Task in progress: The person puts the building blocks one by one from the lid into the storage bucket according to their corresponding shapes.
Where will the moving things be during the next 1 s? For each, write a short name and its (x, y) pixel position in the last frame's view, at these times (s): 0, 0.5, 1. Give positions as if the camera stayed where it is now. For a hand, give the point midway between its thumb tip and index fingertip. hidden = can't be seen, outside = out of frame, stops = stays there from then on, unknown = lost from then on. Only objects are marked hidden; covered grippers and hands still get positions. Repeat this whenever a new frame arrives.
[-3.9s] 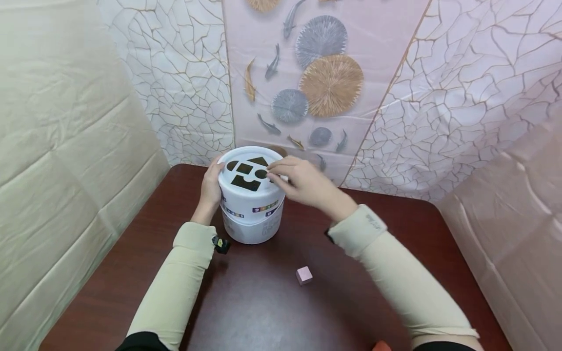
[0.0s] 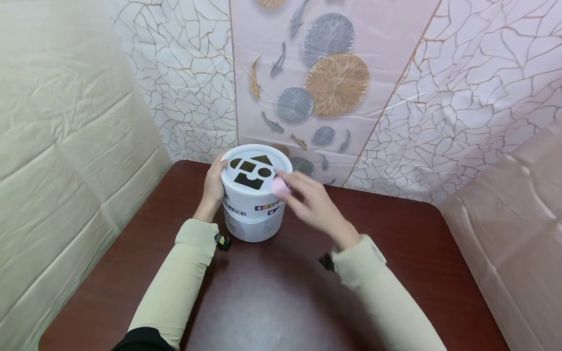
right hand: (279, 186) (250, 168) unknown

